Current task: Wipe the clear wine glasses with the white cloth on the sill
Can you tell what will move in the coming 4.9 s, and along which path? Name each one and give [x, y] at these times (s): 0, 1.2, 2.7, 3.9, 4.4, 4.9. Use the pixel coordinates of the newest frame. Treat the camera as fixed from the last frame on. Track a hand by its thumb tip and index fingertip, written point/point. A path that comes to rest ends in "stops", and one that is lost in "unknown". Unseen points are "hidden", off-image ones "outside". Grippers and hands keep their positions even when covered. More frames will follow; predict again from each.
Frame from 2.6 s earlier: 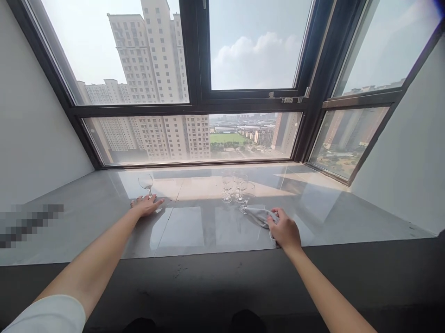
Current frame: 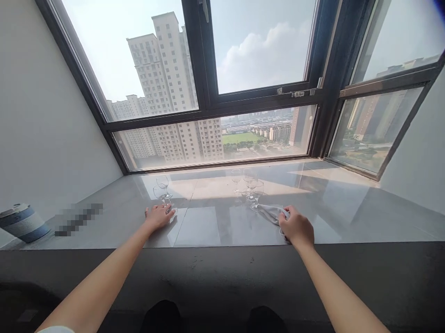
clear wine glass: hidden [249, 192] [238, 195] [163, 205] [156, 198] [155, 196]
left hand: [173, 210]/[172, 206] [169, 207]/[166, 201] [231, 220]/[245, 214] [163, 229]/[173, 220] [157, 219]/[163, 211] [160, 215]/[161, 208]

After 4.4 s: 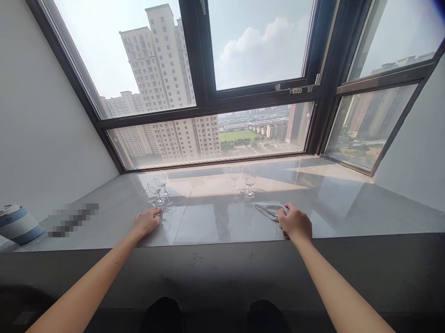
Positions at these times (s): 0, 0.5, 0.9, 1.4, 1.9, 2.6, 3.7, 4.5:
clear wine glass: [250, 184] [250, 184] [250, 184] [250, 184] [249, 181] [189, 189] [174, 187] [173, 184]
left hand: [156, 217]/[162, 210] [159, 214]/[160, 207] [158, 216]/[157, 206] [219, 212]/[220, 201] [250, 199]/[255, 193] [195, 206]/[199, 204] [188, 196]/[185, 194] [227, 196]/[224, 188]

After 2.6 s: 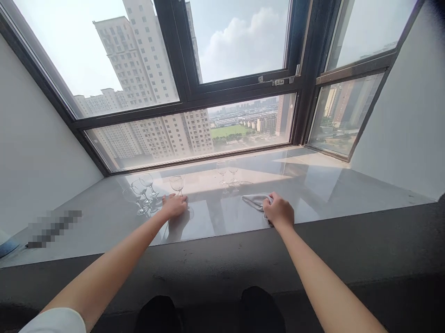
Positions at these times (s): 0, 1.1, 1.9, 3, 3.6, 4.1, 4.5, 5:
clear wine glass: [177, 188] [161, 187] stops
clear wine glass: [223, 177] [223, 177] [223, 177] [180, 186] [159, 190] [154, 194] stops
left hand: [184, 205]/[188, 202] [177, 194]/[174, 193] [216, 191]/[213, 184] [195, 202]/[189, 195] [173, 202]/[165, 198] [173, 203]/[166, 199] [220, 199]/[221, 189] [238, 184]/[239, 177]

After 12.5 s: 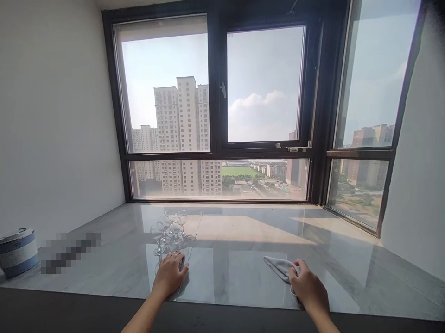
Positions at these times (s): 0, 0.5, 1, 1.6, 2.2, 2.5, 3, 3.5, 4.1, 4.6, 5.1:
white cloth: [281, 268] [281, 268] [284, 270] [290, 268] [197, 240] [188, 254] [191, 254] [193, 255] [193, 252] [192, 254] [193, 247]
clear wine glass: [175, 244] [186, 248] [201, 256] [202, 256] [201, 256] [196, 260] [195, 259] stops
left hand: [186, 264]/[185, 258] [197, 273]/[196, 262] [214, 285]/[211, 270] [214, 286]/[211, 272] [216, 289]/[212, 273] [216, 290]/[212, 261] [215, 288]/[210, 271] stops
right hand: [295, 268]/[293, 267] [294, 267]/[294, 267] [295, 268]/[297, 264] [289, 275]/[297, 263] [213, 243]/[205, 224] [188, 256]/[190, 231] [192, 248]/[194, 230] [196, 252]/[194, 229] [191, 254]/[190, 235] [192, 256]/[188, 240] [196, 248]/[197, 235]

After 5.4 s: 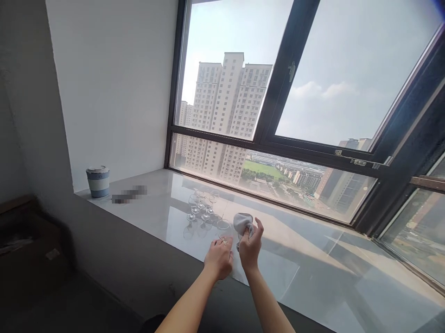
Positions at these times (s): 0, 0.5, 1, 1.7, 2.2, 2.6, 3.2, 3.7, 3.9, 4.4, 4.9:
white cloth: [243, 225] [235, 239] [268, 252] [281, 260] stops
clear wine glass: [226, 233] [225, 239] [218, 236] [218, 235] [220, 232] [220, 229] [223, 227] [223, 227] [230, 230] [255, 222] [267, 217]
left hand: [232, 253]/[234, 237] [230, 246]/[228, 228] [230, 249]/[230, 233] [232, 249]/[232, 237] [232, 249]/[233, 238] [231, 250]/[233, 241] [233, 250]/[232, 250] [233, 251]/[232, 248] [234, 251]/[235, 241] [263, 242]/[256, 231] [275, 233]/[269, 225]
right hand: [250, 227]/[255, 219] [234, 239]/[239, 228] [280, 259]/[271, 233] [287, 262]/[291, 249] [287, 260]/[292, 250] [287, 260]/[293, 249] [288, 260]/[292, 250] [289, 261]/[292, 251] stops

